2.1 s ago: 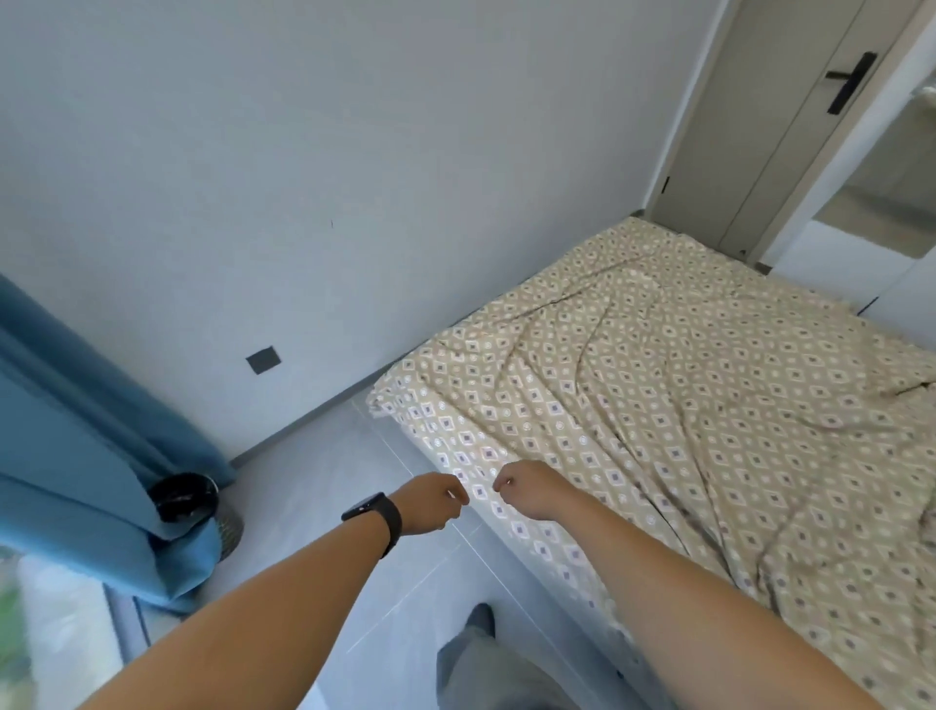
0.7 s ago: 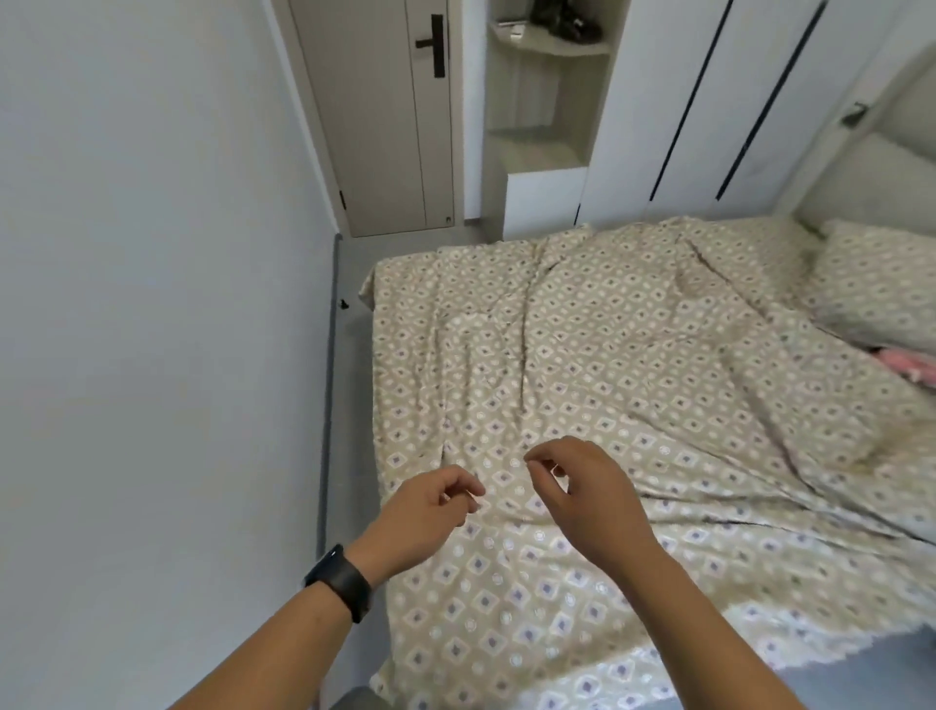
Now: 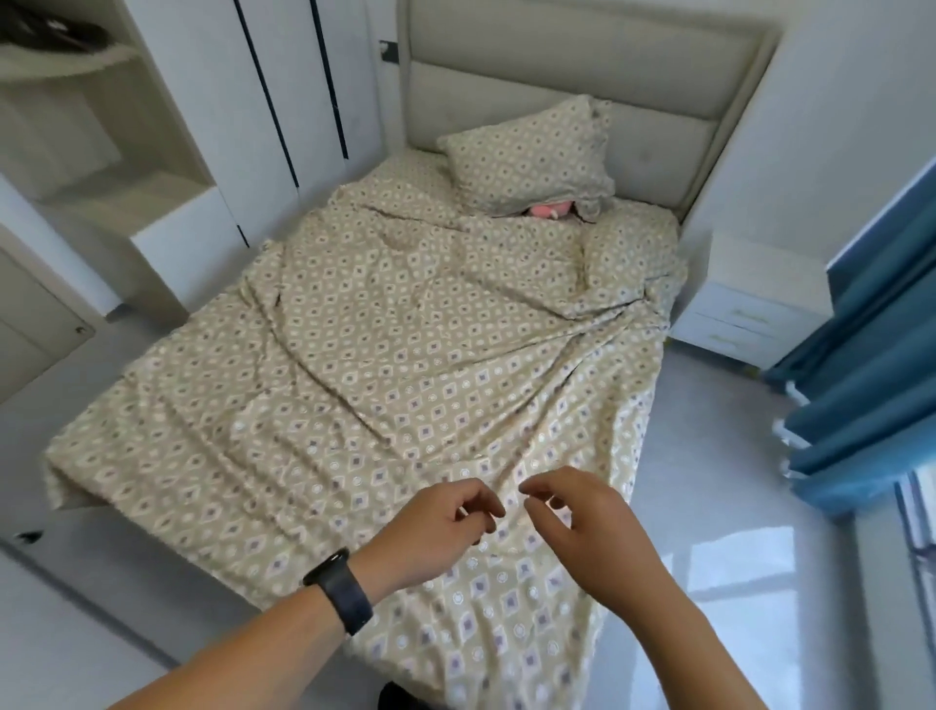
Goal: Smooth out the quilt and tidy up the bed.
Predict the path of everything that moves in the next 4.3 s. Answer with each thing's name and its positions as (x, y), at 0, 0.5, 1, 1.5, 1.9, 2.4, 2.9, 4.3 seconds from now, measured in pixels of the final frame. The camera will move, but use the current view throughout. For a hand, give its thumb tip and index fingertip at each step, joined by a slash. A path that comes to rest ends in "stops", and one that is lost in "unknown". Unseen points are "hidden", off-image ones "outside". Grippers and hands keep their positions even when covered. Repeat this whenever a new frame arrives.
beige diamond-patterned quilt: (409, 351) (409, 351) (409, 351) (409, 351) (409, 351) (409, 351) (409, 351) (200, 375)
left hand: (483, 514)/(503, 515) (351, 449)/(370, 451) (215, 364)/(228, 369) (113, 310)/(125, 309) (37, 283)/(45, 285) outside outside (64, 401)/(89, 406)
right hand: (528, 506)/(517, 494) (417, 477)/(412, 466) (303, 371)/(304, 361) (183, 342)/(188, 339) (49, 296)/(59, 293) outside outside (45, 440)/(70, 440)

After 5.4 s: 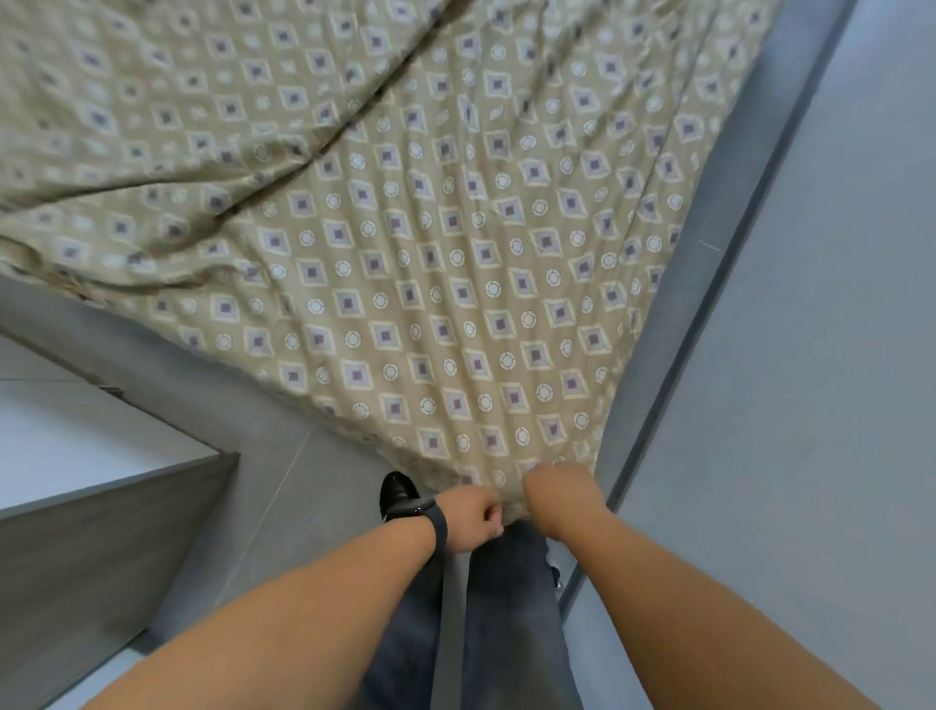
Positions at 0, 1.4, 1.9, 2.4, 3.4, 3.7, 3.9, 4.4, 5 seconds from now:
beige diamond-patterned quilt: (409, 190) outside outside outside outside outside outside outside outside
left hand: (497, 522)/(494, 527) outside outside outside outside outside outside outside outside
right hand: (550, 494)/(541, 488) outside outside outside outside outside outside outside outside

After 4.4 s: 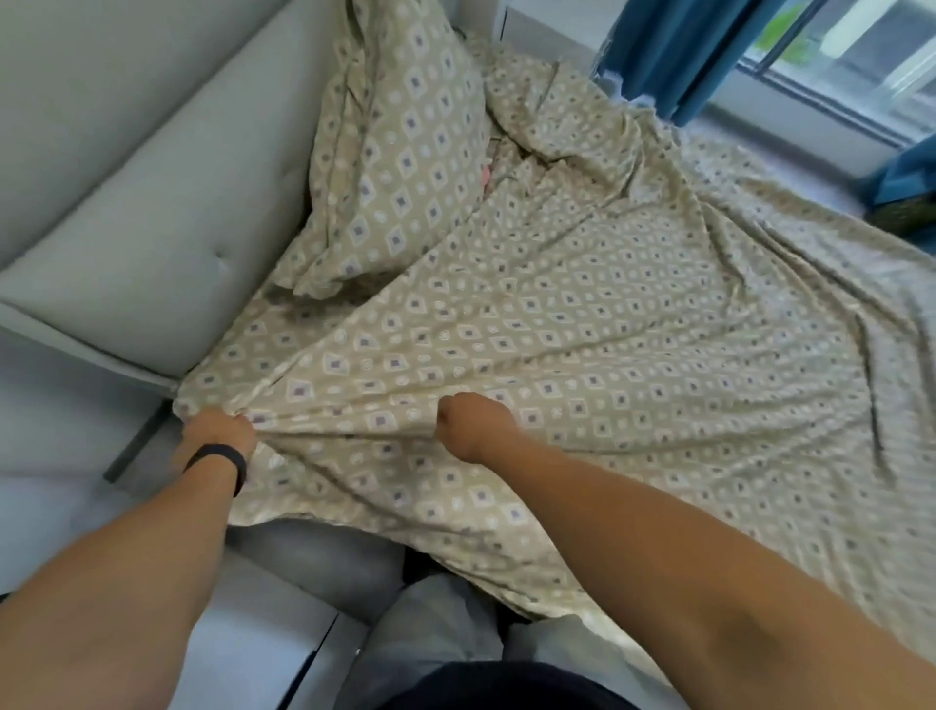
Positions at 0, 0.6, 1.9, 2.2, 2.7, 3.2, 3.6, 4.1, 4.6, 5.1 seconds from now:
beige diamond-patterned quilt: (643, 351) (661, 370) stops
left hand: (234, 421)/(214, 433) (462, 411)/(454, 424) outside outside outside outside outside outside outside outside
right hand: (452, 419)/(452, 426) (548, 420)/(541, 425) outside outside outside outside outside outside outside outside

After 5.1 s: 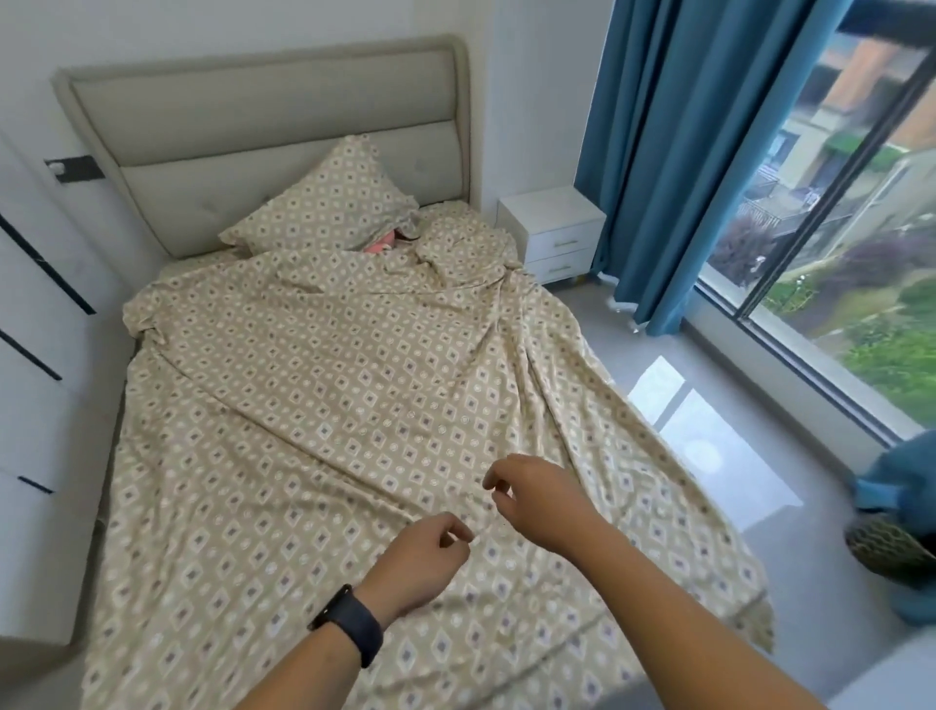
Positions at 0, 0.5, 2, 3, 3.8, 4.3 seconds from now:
beige diamond-patterned quilt: (373, 425) (373, 425) (373, 425) (373, 425) (713, 461) (733, 444)
left hand: (460, 541)/(471, 542) (623, 476)/(631, 478) (892, 482)/(904, 483) (739, 549)/(723, 549) (771, 560)/(767, 566) (805, 574)/(800, 582)
right hand: (496, 486)/(484, 482) (682, 452)/(665, 452) (876, 426)/(868, 439) (727, 543)/(719, 536) (735, 546)/(741, 540) (780, 551)/(779, 540)

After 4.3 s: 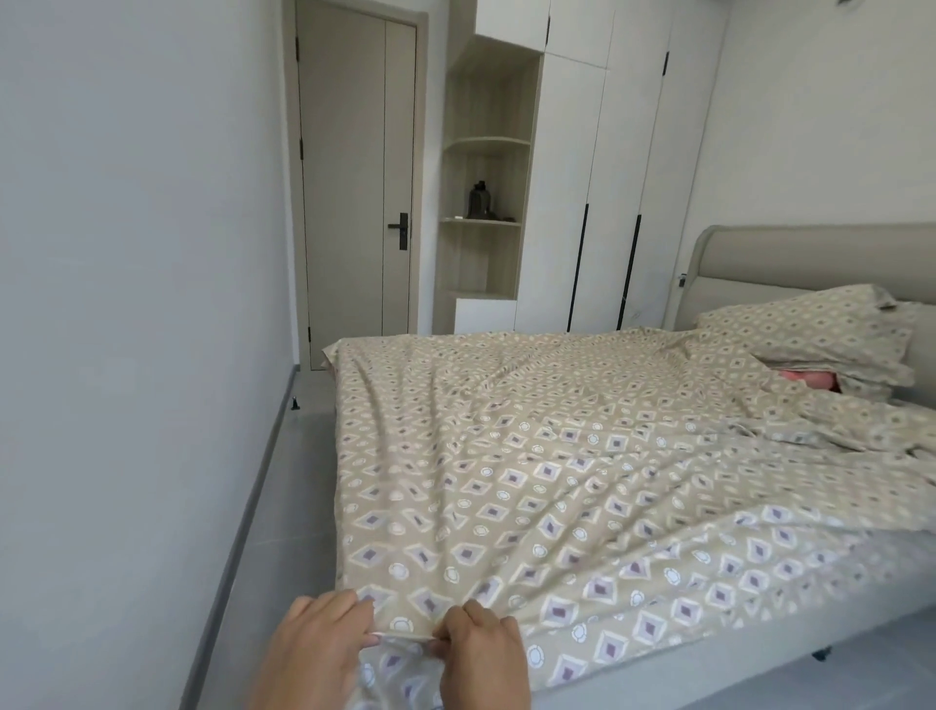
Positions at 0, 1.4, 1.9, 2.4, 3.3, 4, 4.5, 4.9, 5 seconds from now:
beige diamond-patterned quilt: (578, 425) (566, 456) (567, 450) (568, 447) (571, 449) (584, 455) (591, 471) stops
left hand: (369, 638)/(358, 643) (377, 625)/(368, 659) (333, 610)/(317, 630) (278, 649)/(281, 681) (396, 661)/(423, 646) (421, 700)/(431, 697) (429, 682)/(428, 696) (362, 624)/(345, 609) (381, 639)/(363, 633)
right hand: outside/(443, 678) (454, 625)/(442, 648) (453, 623)/(443, 630) (469, 607)/(455, 648) (544, 626)/(540, 652) (558, 687)/outside outside (489, 698)/outside (454, 683)/outside

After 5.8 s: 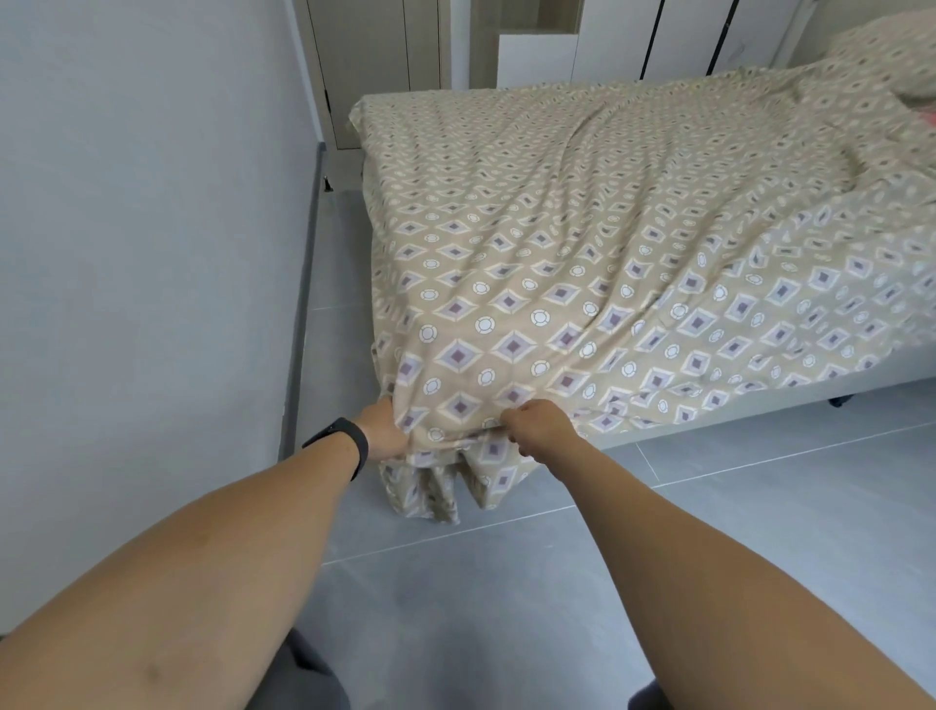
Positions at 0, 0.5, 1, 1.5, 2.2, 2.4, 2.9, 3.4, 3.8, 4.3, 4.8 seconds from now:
beige diamond-patterned quilt: (636, 198) (622, 204) (629, 206) (632, 189) (625, 197) (629, 196) (644, 197) (662, 199) (645, 192) (622, 131) (597, 130)
left hand: (415, 439)/(404, 410) (440, 410)/(447, 405) (412, 395)/(423, 395) (420, 346)/(425, 353) (413, 479)/(410, 470) (403, 476)/(394, 476) (364, 494)/(360, 496) (385, 429)/(383, 430) (526, 293)/(524, 253) (572, 294)/(525, 236) (577, 277)/(525, 240)
right hand: (506, 417)/(509, 432) (502, 407)/(500, 422) (492, 369)/(484, 378) (461, 368)/(479, 352) (457, 469)/(440, 467) (453, 470)/(451, 466) (460, 481)/(449, 483) (442, 466)/(443, 477) (576, 281)/(575, 270) (586, 254)/(612, 229) (583, 254)/(610, 232)

